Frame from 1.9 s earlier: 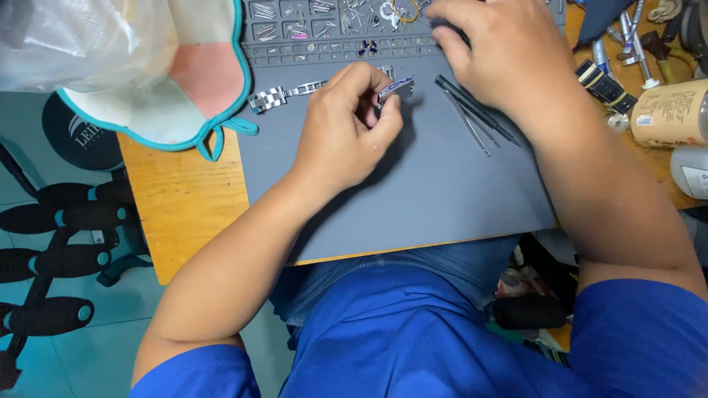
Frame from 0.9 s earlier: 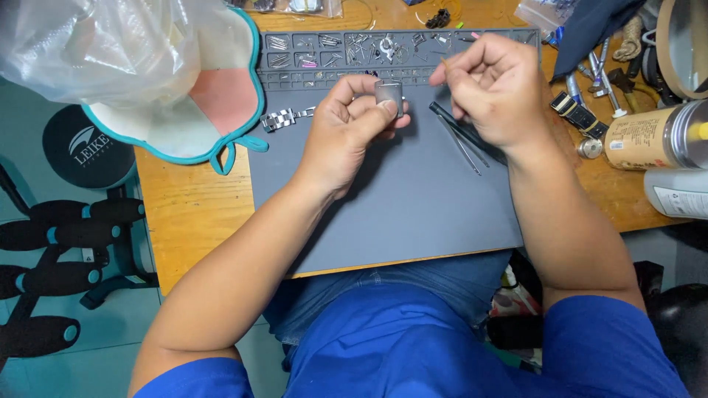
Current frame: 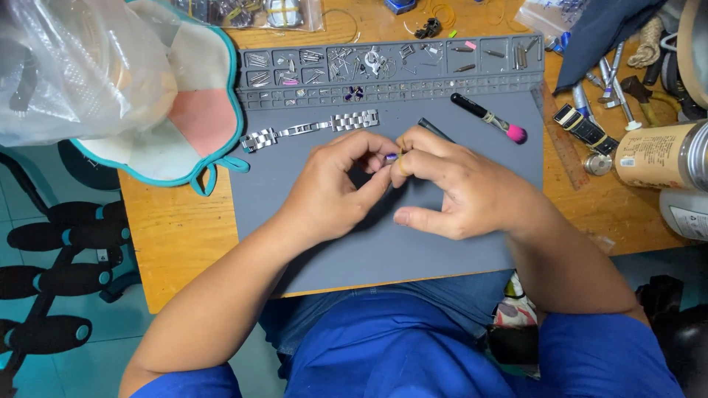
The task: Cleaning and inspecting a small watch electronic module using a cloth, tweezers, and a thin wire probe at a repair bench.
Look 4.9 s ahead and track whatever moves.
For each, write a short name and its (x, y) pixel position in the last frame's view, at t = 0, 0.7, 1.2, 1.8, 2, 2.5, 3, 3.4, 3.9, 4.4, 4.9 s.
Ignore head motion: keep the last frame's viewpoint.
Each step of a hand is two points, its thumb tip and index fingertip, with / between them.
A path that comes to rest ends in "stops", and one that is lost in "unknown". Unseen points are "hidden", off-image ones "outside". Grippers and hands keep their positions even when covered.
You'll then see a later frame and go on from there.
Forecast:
rectangular silver watch case: (389, 159) (386, 148) (353, 117) (368, 125) (376, 132) (388, 145) (372, 129) (384, 139) (380, 136) (345, 111) (338, 106)
thin yellow rubber band: hidden (387, 164) (372, 158) (380, 158) (389, 164) (395, 145) (376, 137) (389, 157) (391, 154) (367, 154) (362, 153)
left hand: (393, 171)/(395, 155) (386, 156)/(388, 133) (351, 126)/(345, 106) (366, 132)/(361, 113) (375, 142)/(366, 124) (387, 153)/(380, 132) (365, 137)/(357, 123) (380, 146)/(372, 133) (376, 140)/(368, 127) (336, 112)/(334, 105) (329, 108)/(327, 101)
right hand: (395, 213)/(400, 187) (392, 230)/(403, 215) (392, 208)/(412, 217) (398, 189)/(390, 198) (410, 198)/(401, 207) (408, 159)/(392, 176) (397, 163)/(377, 176) (406, 183)/(397, 202) (406, 166)/(400, 189) (387, 183)/(390, 209) (383, 177)/(396, 202)

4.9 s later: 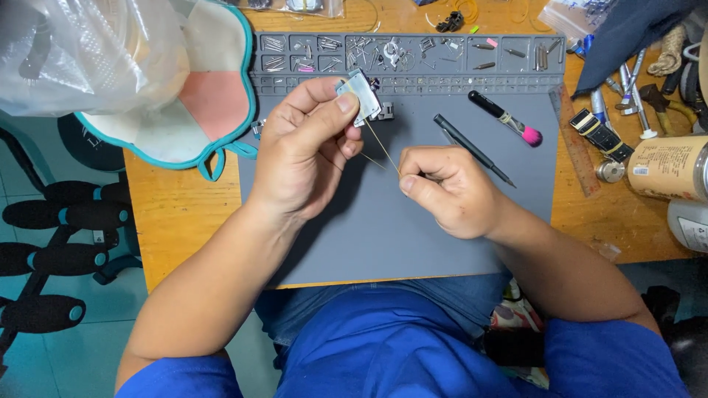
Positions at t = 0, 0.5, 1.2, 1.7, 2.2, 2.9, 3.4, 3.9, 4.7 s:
rectangular silver watch case: (360, 97) (357, 92) (381, 115) (379, 111) (406, 154) (428, 193) (410, 155) (402, 134) (386, 117)
thin yellow rubber band: (382, 147) (383, 139) (388, 152) (394, 152) (402, 163) (435, 178) (414, 164) (401, 145) (395, 142)
left hand: (350, 99)/(348, 91) (347, 95)/(341, 87) (373, 115)/(373, 113) (367, 112)/(369, 107) (398, 145)/(401, 133) (417, 190)/(421, 186) (401, 154)/(405, 146) (392, 133)/(393, 125) (373, 111)/(379, 103)
right hand: (399, 173)/(410, 199) (407, 166)/(425, 186) (411, 199)/(415, 220) (439, 177)/(437, 192) (459, 152)/(461, 164) (456, 148)/(459, 162) (429, 161)/(411, 171) (417, 164)/(400, 178) (426, 154)/(417, 176)

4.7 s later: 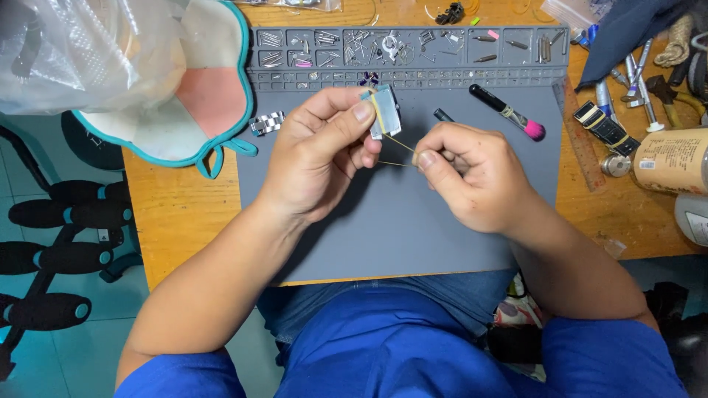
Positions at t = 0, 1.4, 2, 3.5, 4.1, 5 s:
rectangular silver watch case: (382, 112) (410, 132) (420, 150) (427, 174) (418, 154) (410, 142)
thin yellow rubber band: (392, 137) (404, 132) (418, 148) (424, 171) (420, 144) (409, 143)
left hand: (368, 105)/(374, 97) (397, 134)/(403, 122) (398, 138)/(417, 131) (414, 177)/(411, 179) (409, 160)/(402, 163) (399, 147)/(397, 153)
right hand: (424, 149)/(414, 172) (409, 151)/(402, 131) (431, 152)/(416, 153) (458, 134)/(448, 119) (447, 150)/(433, 151) (419, 161)/(424, 174)

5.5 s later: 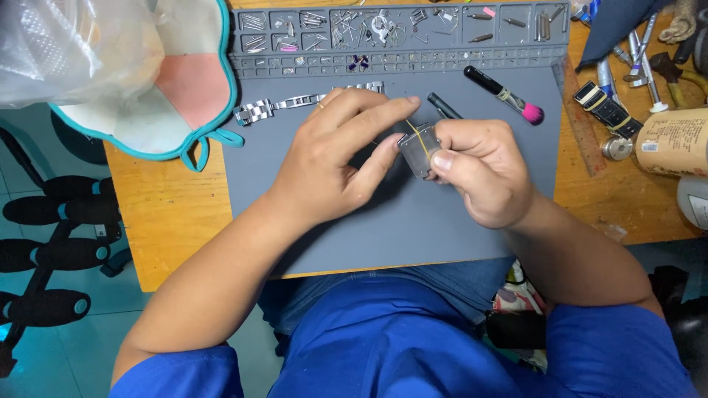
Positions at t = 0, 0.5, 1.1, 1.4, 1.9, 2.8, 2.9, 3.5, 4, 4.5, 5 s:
rectangular silver watch case: (421, 153) (427, 157) (417, 164) (430, 152) (408, 146) (386, 118) (393, 124) (378, 104) (378, 107) (397, 137) (409, 153)
thin yellow rubber band: (420, 140) (412, 137) (407, 143) (421, 132) (408, 148) (399, 138) (396, 135) (400, 146) (400, 145) (394, 152) (405, 163)
left hand: (397, 138)/(412, 105) (383, 122)/(385, 144) (347, 125)/(398, 93) (411, 168)/(410, 90) (403, 151)/(407, 164) (378, 120)/(365, 152) (384, 126)/(381, 148) (364, 103)/(361, 138) (359, 107)/(354, 141) (377, 129)/(385, 158) (393, 156)/(397, 174)
right hand: (435, 156)/(442, 180) (441, 160)/(446, 185) (430, 165)/(444, 190) (448, 155)/(459, 180) (427, 148)/(429, 175) (420, 154)/(413, 171) (414, 155)/(401, 150) (422, 168)/(419, 184) (429, 169)/(432, 188) (412, 153)/(432, 171) (418, 157)/(437, 171)

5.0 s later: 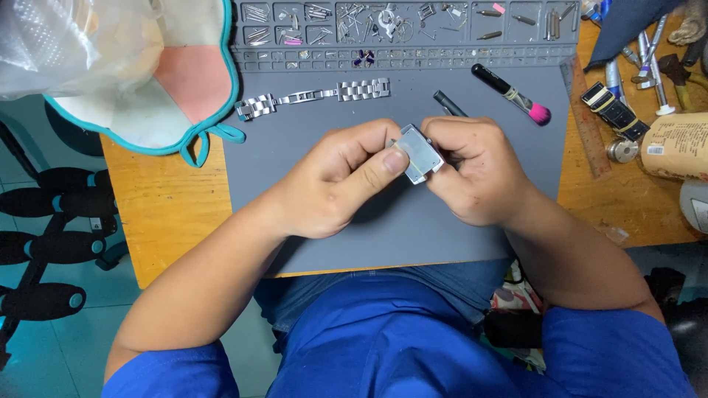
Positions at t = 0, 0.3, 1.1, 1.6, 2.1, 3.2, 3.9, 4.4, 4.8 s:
rectangular silver watch case: (417, 154) (400, 124) (403, 123) (398, 111) (411, 166) (407, 124) (409, 132) (417, 242) (411, 223)
thin yellow rubber band: (412, 164) (404, 161) (426, 164) (423, 151) (400, 171) (402, 134) (404, 142) (410, 244) (406, 229)
left hand: (400, 158)/(404, 175) (385, 133)/(402, 141) (388, 123)/(385, 150) (379, 111)/(371, 145) (391, 157)/(407, 173) (393, 130)/(387, 148) (388, 131)/(400, 147) (412, 236)/(386, 241) (411, 216)/(372, 232)
right hand: (424, 157)/(443, 172) (425, 150)/(437, 173) (454, 172)/(437, 191) (465, 168)/(452, 189) (437, 159)/(441, 184) (421, 148)/(414, 144) (431, 152)/(433, 159) (420, 214)/(434, 226) (427, 191)/(409, 176)

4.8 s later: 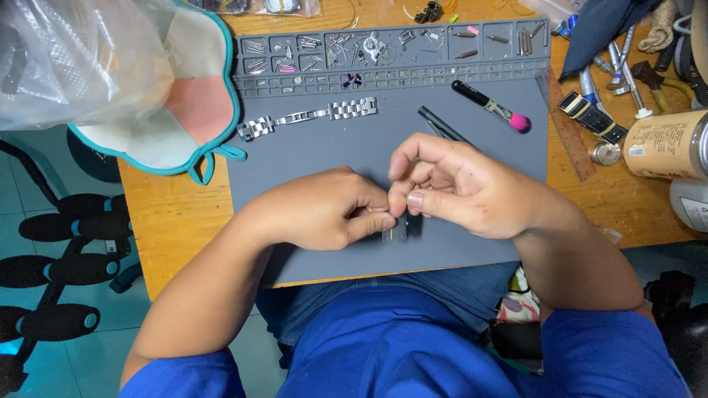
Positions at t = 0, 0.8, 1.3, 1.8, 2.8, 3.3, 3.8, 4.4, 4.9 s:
rectangular silver watch case: (396, 227) (387, 142) (388, 141) (383, 136) (384, 137) (382, 134) (342, 94) (373, 120) (365, 121)
thin yellow rubber band: (391, 232) (384, 147) (388, 151) (381, 143) (383, 143) (379, 138) (345, 100) (375, 128) (370, 135)
left hand: (396, 221)/(361, 236) (375, 145)/(372, 168) (380, 130)/(386, 162) (376, 140)/(371, 156) (374, 135)/(364, 158) (373, 131)/(365, 154) (329, 94)/(337, 127) (357, 116)/(377, 136) (346, 108)/(358, 138)
right hand: (408, 196)/(391, 183) (422, 165)/(414, 194) (407, 163)/(402, 187) (406, 151)/(400, 169) unknown

